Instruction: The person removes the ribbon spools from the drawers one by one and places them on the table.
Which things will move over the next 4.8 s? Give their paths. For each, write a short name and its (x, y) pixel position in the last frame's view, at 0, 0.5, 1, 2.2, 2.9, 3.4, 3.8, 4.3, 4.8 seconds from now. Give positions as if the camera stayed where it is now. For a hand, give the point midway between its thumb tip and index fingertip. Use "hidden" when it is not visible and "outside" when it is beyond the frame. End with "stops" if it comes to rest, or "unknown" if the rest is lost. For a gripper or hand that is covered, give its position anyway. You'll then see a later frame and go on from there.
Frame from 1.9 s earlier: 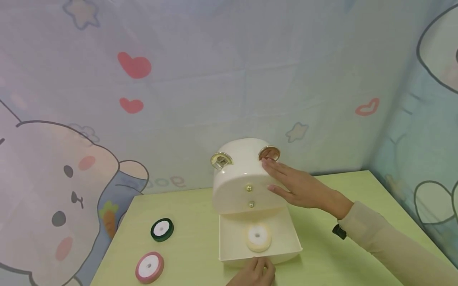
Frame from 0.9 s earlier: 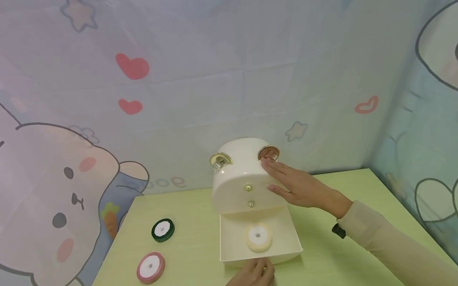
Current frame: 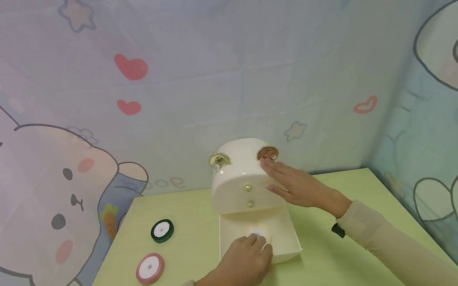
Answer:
cream ribbon spool: (258, 232) (258, 232) (258, 232) (263, 239) (264, 239) (263, 240) (264, 241) (262, 236) (259, 236)
left hand: (262, 248) (259, 226) (261, 226) (259, 239) (259, 238) (258, 237) (259, 238) (260, 232) (258, 233)

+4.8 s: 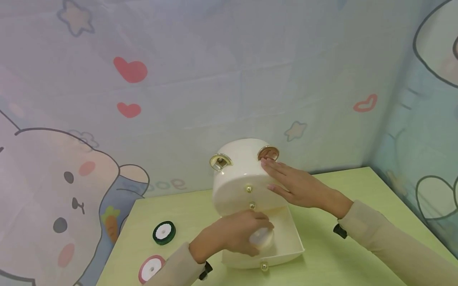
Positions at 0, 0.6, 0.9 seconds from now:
cream ribbon spool: (261, 237) (251, 232) (239, 230)
left hand: (260, 234) (252, 229) (242, 226)

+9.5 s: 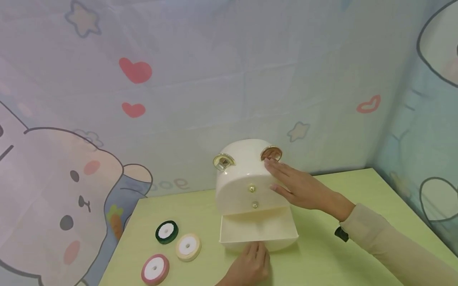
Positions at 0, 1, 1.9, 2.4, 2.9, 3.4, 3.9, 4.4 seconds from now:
cream drawer with gold knob: (258, 230) (257, 223) (256, 219) (256, 217) (256, 217) (255, 216) (255, 216) hidden
left hand: (259, 243) (258, 227) (257, 219) (255, 216) stops

